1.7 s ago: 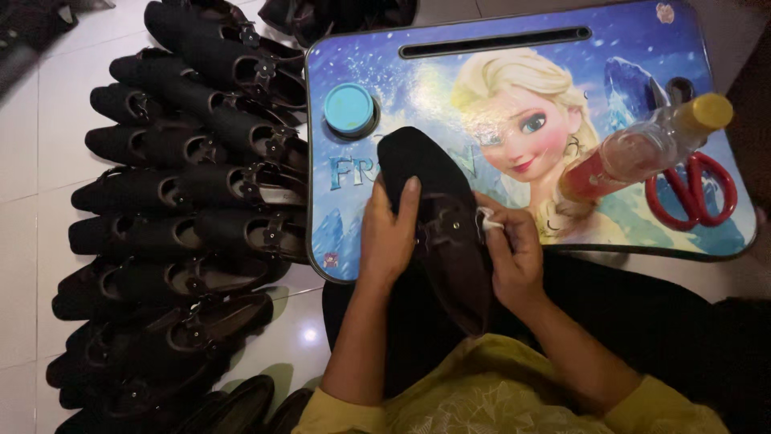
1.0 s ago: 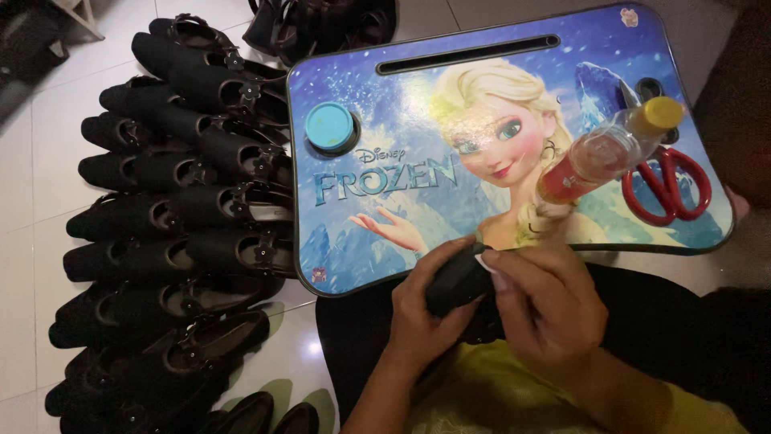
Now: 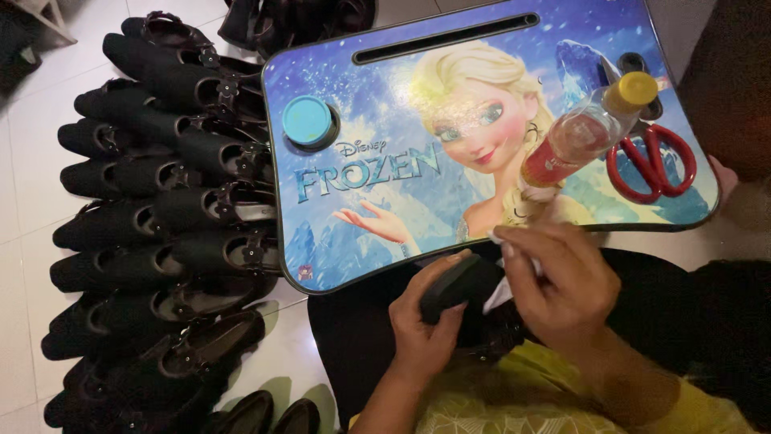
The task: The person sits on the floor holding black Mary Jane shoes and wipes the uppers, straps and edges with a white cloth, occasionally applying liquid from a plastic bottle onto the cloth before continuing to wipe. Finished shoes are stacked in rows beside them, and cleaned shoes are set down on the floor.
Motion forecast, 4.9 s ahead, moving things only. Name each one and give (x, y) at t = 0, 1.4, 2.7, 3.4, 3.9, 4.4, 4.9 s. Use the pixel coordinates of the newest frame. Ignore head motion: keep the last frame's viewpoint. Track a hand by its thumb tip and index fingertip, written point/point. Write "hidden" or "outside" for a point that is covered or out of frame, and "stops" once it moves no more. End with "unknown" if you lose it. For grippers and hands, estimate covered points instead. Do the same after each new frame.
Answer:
black Mary Jane shoe with flower strap: (464, 293) (445, 330) (433, 274) (451, 262) (450, 257) (446, 256) (444, 255)
small white cloth: (501, 280) (649, 104) (768, 104) (655, 130) hidden hidden hidden
plastic bottle with yellow cap and red label: (581, 137) (581, 137) (633, 113) (581, 119) (569, 119) stops
left hand: (459, 295)/(451, 257) (389, 281)/(428, 267) (386, 298)/(439, 283) (384, 284)/(466, 271) (409, 281)/(456, 261) stops
right hand: (508, 257)/(506, 243) (658, 120)/(666, 100) (703, 105)/(747, 79) (683, 106)/(669, 83) (458, 262)/(460, 259) (444, 273)/(449, 257) (450, 272)/(452, 258)

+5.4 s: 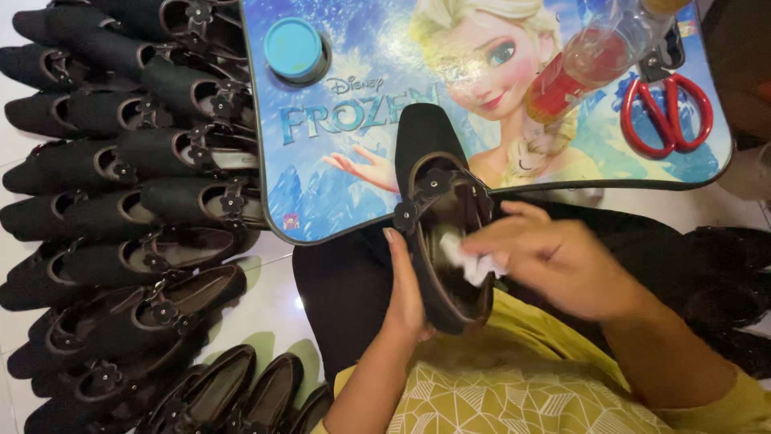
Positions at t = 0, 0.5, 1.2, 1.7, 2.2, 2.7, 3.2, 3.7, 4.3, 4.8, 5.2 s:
black Mary Jane shoe with flower strap: (442, 215) (438, 211) (439, 215) (418, 223) (434, 224) (438, 222) (438, 226) (434, 227) (429, 227) (412, 227) (415, 225)
small white cloth: (472, 258) (520, 261) (470, 248) (483, 305) (466, 274) (469, 252) (489, 234) (492, 239) (476, 256) (498, 278) (481, 256)
left hand: (386, 234)/(456, 224) (382, 231)/(451, 218) (395, 255)/(438, 232) (370, 239)/(443, 234) (391, 236)/(466, 241) (386, 243)/(447, 235) (382, 251)/(452, 239) (381, 253)/(451, 239) (385, 252)/(442, 239) (403, 252)/(448, 260) (402, 251)/(448, 247)
right hand: (505, 266)/(482, 257) (525, 246)/(517, 229) (486, 253)/(484, 240) (486, 280)/(481, 268) (477, 276)/(471, 262) (479, 257)/(480, 244) (493, 252)/(492, 240) (500, 252)/(500, 244) (485, 264)/(487, 254) (517, 262)/(510, 260) (495, 260)/(489, 251)

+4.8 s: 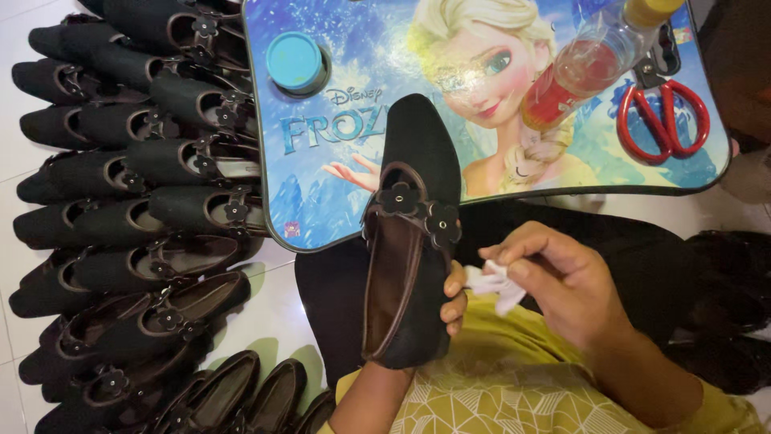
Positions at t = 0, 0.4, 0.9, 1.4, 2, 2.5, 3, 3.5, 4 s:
black Mary Jane shoe with flower strap: (412, 233) (415, 231) (413, 228) (411, 231) (414, 232) (407, 199) (378, 201) (378, 195) (370, 177)
small white cloth: (496, 283) (480, 262) (488, 255) (499, 273) (503, 265) (656, 170) (674, 21) (687, 44) (617, 158)
plastic bottle with yellow cap and red label: (587, 68) (587, 68) (587, 68) (587, 68) (587, 68) (587, 68) (587, 68) (604, 67) (545, 150)
left hand: (403, 258)/(447, 265) (402, 257)/(447, 253) (403, 255)/(448, 258) (371, 261)/(437, 247) (392, 255)/(452, 255) (378, 222)/(400, 213) (348, 206)/(348, 212) (341, 222)/(304, 199) (426, 230)/(388, 197)
right hand: (515, 268)/(508, 266) (493, 266)/(487, 257) (488, 254)/(481, 245) (469, 260)/(473, 257) (481, 258)/(479, 262) (650, 155)/(656, 126) (660, 18)/outside (660, 41)/outside (643, 111)/(627, 104)

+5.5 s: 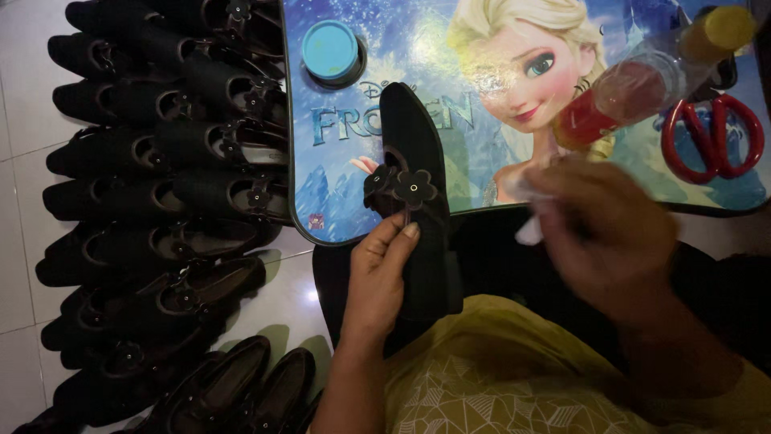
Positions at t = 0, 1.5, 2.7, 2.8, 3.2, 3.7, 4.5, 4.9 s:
black Mary Jane shoe with flower strap: (416, 205) (428, 196) (425, 197) (427, 196) (417, 198) (423, 195) (429, 190) (429, 189)
small white cloth: (531, 217) (438, 215) (448, 227) (462, 227) (461, 227) (477, 235) (458, 218) (460, 217)
left hand: (413, 231)/(428, 218) (431, 226)/(442, 223) (424, 225)/(439, 222) (426, 225)/(440, 221) (411, 221)/(428, 216) (424, 224)/(438, 224) (452, 222)/(463, 212) (453, 225)/(464, 214)
right hand: (546, 196)/(549, 173) (456, 233)/(446, 211) (471, 240)/(452, 219) (480, 237)/(465, 219) (477, 234)/(463, 217) (475, 239)/(465, 222) (475, 231)/(469, 213) (479, 233)/(473, 213)

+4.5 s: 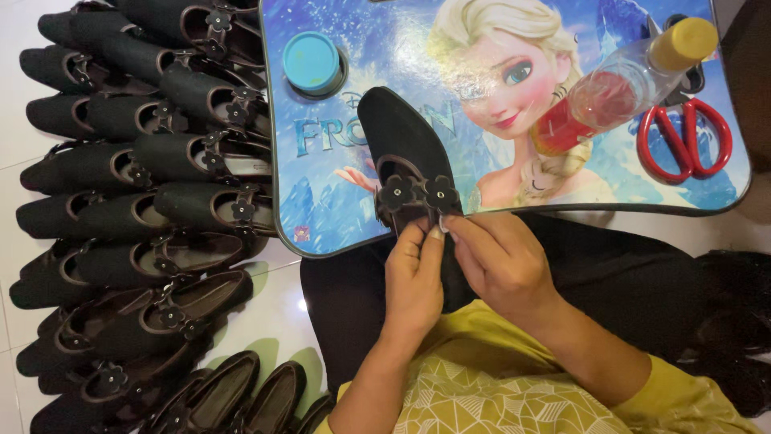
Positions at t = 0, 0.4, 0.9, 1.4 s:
black Mary Jane shoe with flower strap: (416, 197) (416, 195) (420, 205) (408, 214)
small white cloth: (445, 224) (446, 223) (497, 247) (523, 254)
left hand: (439, 228)/(450, 217) (440, 231)/(451, 220) (428, 231)/(441, 217) (408, 240)/(411, 226)
right hand: (462, 236)/(455, 219) (466, 238)/(459, 219) (497, 228)/(489, 220) (525, 234)/(523, 214)

